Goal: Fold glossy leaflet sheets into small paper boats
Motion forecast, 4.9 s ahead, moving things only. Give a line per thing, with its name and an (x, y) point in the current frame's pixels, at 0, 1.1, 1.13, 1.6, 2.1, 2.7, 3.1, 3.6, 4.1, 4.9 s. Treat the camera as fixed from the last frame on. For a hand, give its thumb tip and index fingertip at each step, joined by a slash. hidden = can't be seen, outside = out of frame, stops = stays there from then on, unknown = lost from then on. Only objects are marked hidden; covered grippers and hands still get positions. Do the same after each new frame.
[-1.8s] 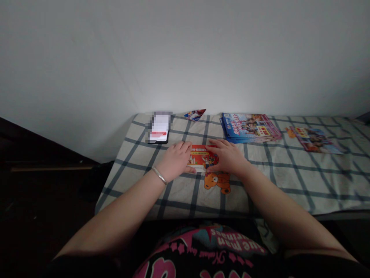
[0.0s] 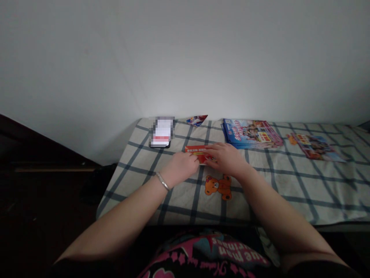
red and white glossy leaflet: (202, 154) (202, 147) stops
left hand: (197, 164)/(195, 165) (200, 155)/(199, 156) (200, 155)/(199, 157) (201, 156)/(199, 159) (198, 155)/(197, 158) (194, 152)/(194, 155) (193, 152)/(192, 154) (194, 152)/(194, 154) (197, 156)/(199, 158) (195, 154)/(196, 156)
right hand: (205, 162)/(201, 153) (206, 156)/(204, 156) (206, 156)/(203, 157) (207, 155)/(205, 159) (210, 155)/(209, 156) (216, 153)/(215, 154) (219, 152)/(218, 153) (215, 153)/(215, 152) (207, 156)/(206, 158) (208, 155)/(207, 158)

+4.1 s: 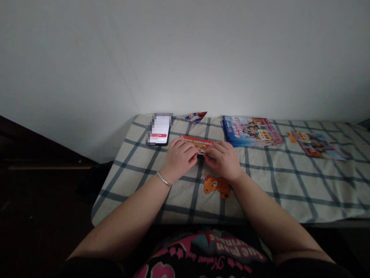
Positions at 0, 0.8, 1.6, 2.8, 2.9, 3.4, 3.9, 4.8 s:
red and white glossy leaflet: (200, 145) (200, 146) (201, 144) (201, 145) (201, 145) (203, 148) (203, 151) (201, 157)
left hand: (195, 154)/(197, 156) (194, 152)/(195, 154) (187, 149)/(189, 151) (192, 151)/(192, 151) (192, 151)/(192, 151) (190, 153)/(191, 149) (191, 154)/(192, 143) (194, 157)/(198, 152)
right hand: (206, 155)/(205, 156) (207, 154)/(206, 156) (213, 151)/(213, 153) (218, 152)/(213, 152) (218, 152)/(213, 151) (215, 162)/(213, 164) (214, 165)/(211, 166) (208, 160)/(205, 161)

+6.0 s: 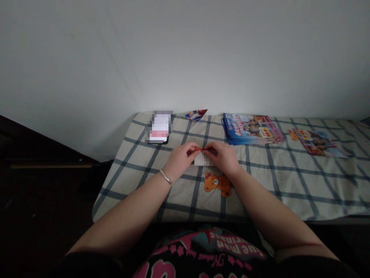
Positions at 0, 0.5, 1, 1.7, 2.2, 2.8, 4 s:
left hand: (198, 153)/(199, 149) (196, 149)/(195, 147) (191, 144)/(190, 143) (190, 144)/(190, 143) (188, 144)/(188, 144) (194, 147)/(194, 148) (190, 143)/(189, 143)
right hand: (204, 151)/(205, 151) (206, 150)/(206, 148) (209, 150)/(213, 146) (212, 146)/(217, 147) (210, 147)/(208, 144) (202, 151)/(203, 147) (207, 147)/(206, 146)

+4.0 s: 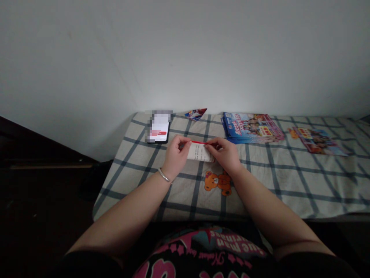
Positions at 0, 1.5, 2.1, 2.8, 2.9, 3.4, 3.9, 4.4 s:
red and white glossy leaflet: (200, 151) (210, 146) (202, 152) (199, 154) (199, 154) (199, 153) (199, 150) (200, 148)
left hand: (190, 142)/(189, 142) (198, 149)/(196, 151) (195, 146)/(195, 145) (196, 147)/(196, 147) (196, 148)/(196, 147) (194, 145)/(193, 145) (186, 141)/(185, 141) (188, 141)/(188, 141)
right hand: (206, 146)/(206, 145) (215, 140)/(215, 143) (208, 147)/(207, 149) (205, 148)/(203, 149) (205, 148)/(202, 148) (205, 148)/(201, 147) (206, 145)/(204, 143) (209, 143)/(207, 141)

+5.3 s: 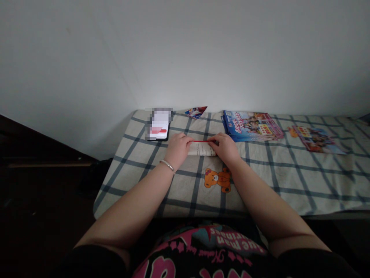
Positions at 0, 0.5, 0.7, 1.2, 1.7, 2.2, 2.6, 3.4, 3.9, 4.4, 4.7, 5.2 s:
left hand: (190, 141)/(194, 142) (190, 142)/(194, 143) (191, 143)/(194, 144) (199, 151)/(195, 145) (199, 153)/(196, 146) (196, 152)/(196, 145) (191, 151)/(195, 143) (196, 151)/(196, 145) (200, 154)/(195, 145) (190, 154)/(195, 142) (189, 154)/(193, 143) (187, 154)/(192, 143)
right hand: (210, 142)/(207, 142) (210, 144)/(205, 142) (208, 146)/(205, 143) (201, 153)/(205, 143) (201, 154)/(206, 143) (206, 155)/(206, 143) (210, 153)/(206, 143) (203, 154)/(206, 143) (206, 152)/(206, 144) (207, 153)/(206, 143) (211, 152)/(207, 143) (215, 153)/(210, 141)

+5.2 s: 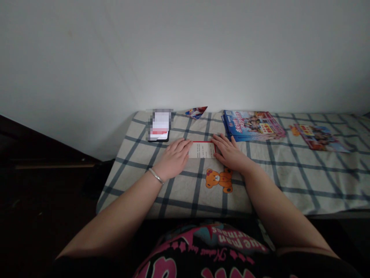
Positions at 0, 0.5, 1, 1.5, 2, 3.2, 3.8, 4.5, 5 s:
red and white glossy leaflet: (201, 150) (201, 150) (201, 148) (201, 147) (201, 148) (202, 146) (202, 146) (201, 147) (211, 143)
left hand: (187, 155)/(193, 143) (186, 155)/(192, 144) (193, 156)/(196, 149) (196, 151)/(195, 154) (198, 152)/(196, 154) (189, 146)/(190, 148) (193, 149)/(194, 150) (189, 148)/(190, 150) (183, 145)/(185, 146)
right hand: (215, 153)/(211, 141) (209, 158)/(206, 147) (207, 153)/(206, 153) (208, 151)/(205, 152) (207, 152)/(206, 154) (220, 146)/(217, 147) (209, 149)/(206, 149) (211, 150)/(209, 150) (219, 144)/(217, 145)

